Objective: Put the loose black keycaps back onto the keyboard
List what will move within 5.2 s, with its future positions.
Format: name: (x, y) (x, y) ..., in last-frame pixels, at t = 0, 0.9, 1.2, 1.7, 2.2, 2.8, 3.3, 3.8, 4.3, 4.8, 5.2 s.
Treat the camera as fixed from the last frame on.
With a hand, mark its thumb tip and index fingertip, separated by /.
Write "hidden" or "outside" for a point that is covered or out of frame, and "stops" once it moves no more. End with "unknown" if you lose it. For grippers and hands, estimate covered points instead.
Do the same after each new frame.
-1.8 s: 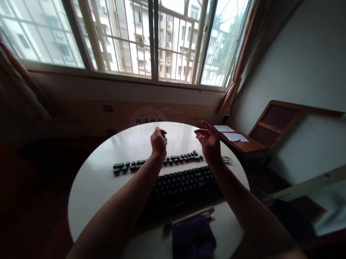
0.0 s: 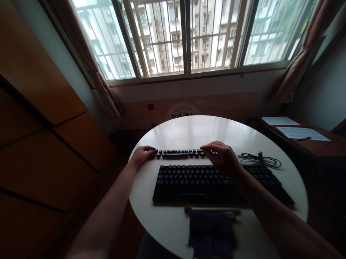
wide black keycap: (155, 152) (154, 172) (157, 189) (161, 188) (163, 186) (163, 186) (163, 186) (163, 186) stops
left hand: (155, 150)/(155, 150) (151, 173)/(151, 170) (154, 192)/(155, 190) (158, 191)/(162, 189) (158, 190)/(163, 188) (157, 190)/(163, 187) (157, 189)/(164, 188) (158, 190)/(163, 189) (157, 190)/(163, 188) (153, 192)/(163, 189) (147, 190)/(159, 185)

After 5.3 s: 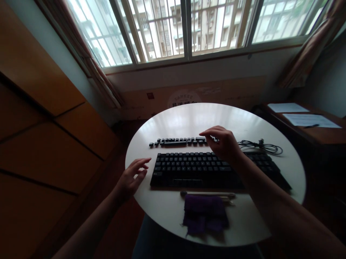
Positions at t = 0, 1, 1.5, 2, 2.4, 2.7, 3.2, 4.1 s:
small black keycap: (159, 140) (159, 140) (159, 140) (158, 140) (158, 138) (168, 132) (183, 147) (163, 174)
left hand: (146, 171)/(152, 160) (159, 124)/(158, 127) (156, 132)/(156, 133) (160, 140)/(159, 139) (159, 138)/(159, 138) (170, 133)/(169, 131) (185, 149)/(185, 149) (146, 121)/(146, 119)
right hand: (207, 137)/(200, 137) (206, 138)/(198, 138) (202, 140)/(197, 141) (201, 142)/(195, 142) (201, 143)/(196, 143) (196, 144)/(190, 143) (185, 150)/(184, 148) (167, 178)/(163, 176)

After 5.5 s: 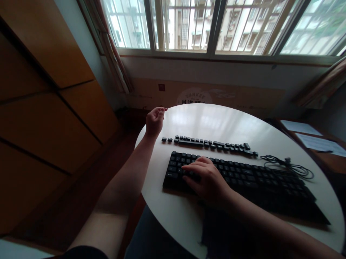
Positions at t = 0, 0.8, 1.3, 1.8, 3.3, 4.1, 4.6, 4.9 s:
left hand: (163, 109)/(167, 111) (163, 110)/(167, 111) (164, 110)/(167, 111) (164, 110)/(167, 112) (165, 112)/(168, 113) (167, 114)/(170, 115) (178, 134)/(177, 134) (177, 136)/(177, 137)
right hand: (185, 177)/(182, 171) (183, 178)/(184, 183) (183, 179)/(180, 181) (183, 178)/(183, 181) (182, 177)/(185, 182) (182, 184)/(183, 182) (183, 185)/(181, 179) (195, 173)/(190, 171)

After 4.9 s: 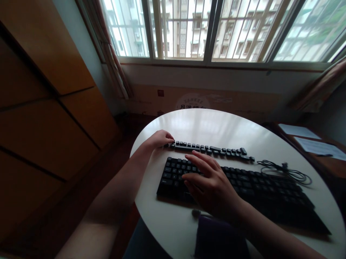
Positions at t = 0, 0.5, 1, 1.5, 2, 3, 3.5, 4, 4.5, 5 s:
small black keycap: (174, 142) (183, 134) (197, 159) (181, 181) (182, 185) stops
left hand: (174, 142)/(174, 142) (183, 137)/(182, 135) (197, 165)/(200, 159) (183, 131)/(184, 134) (174, 125)/(176, 128) (175, 126)/(176, 129) (174, 125)/(176, 129) (174, 126)/(176, 129) (175, 126)/(176, 129) (177, 136)/(177, 137)
right hand: (188, 181)/(184, 179) (202, 165)/(196, 163) (198, 164)/(198, 167) (185, 183)/(183, 181) (183, 185)/(183, 190) (183, 188)/(183, 193) (186, 186)/(184, 188) (184, 188)/(182, 190) (182, 188)/(183, 191) (184, 195)/(181, 191)

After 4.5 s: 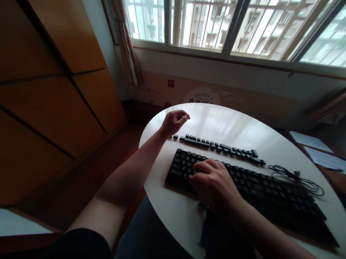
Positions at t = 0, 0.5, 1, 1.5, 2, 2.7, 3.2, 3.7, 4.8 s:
small black keycap: (187, 135) (187, 135) (187, 135) (187, 135) (190, 122) (217, 150) (202, 173) (196, 179) (195, 178)
left hand: (188, 117)/(189, 121) (187, 128)/(187, 129) (187, 133)/(186, 134) (187, 134)/(186, 136) (191, 122)/(188, 122) (217, 155)/(221, 146) (202, 121)/(199, 123) (194, 115)/(190, 118) (190, 135)/(191, 136)
right hand: (191, 179)/(191, 182) (192, 186)/(189, 182) (202, 174)/(196, 172) (194, 186)/(189, 180) (195, 179)/(192, 175) (215, 157)/(214, 152) (203, 176)/(201, 172) (198, 181)/(197, 179) (218, 175)/(209, 176)

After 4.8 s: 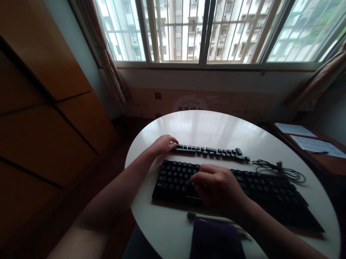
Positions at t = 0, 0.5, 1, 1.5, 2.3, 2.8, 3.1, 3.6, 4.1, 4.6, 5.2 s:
small black keycap: (177, 145) (181, 137) (200, 158) (201, 160) (199, 165) (189, 190) stops
left hand: (177, 145)/(178, 145) (180, 138)/(181, 138) (200, 161)/(200, 159) (201, 163)/(199, 160) (200, 152)/(199, 150) (179, 129)/(179, 136) (178, 128)/(178, 136) stops
right hand: (200, 182)/(192, 185) (209, 162)/(201, 159) (203, 163)/(200, 162) (202, 166)/(200, 162) (200, 171)/(198, 166) (194, 193)/(188, 188) (194, 192)/(190, 191) (194, 194)/(189, 192) (194, 192)/(190, 192) (193, 192)/(189, 192) (194, 190)/(189, 189)

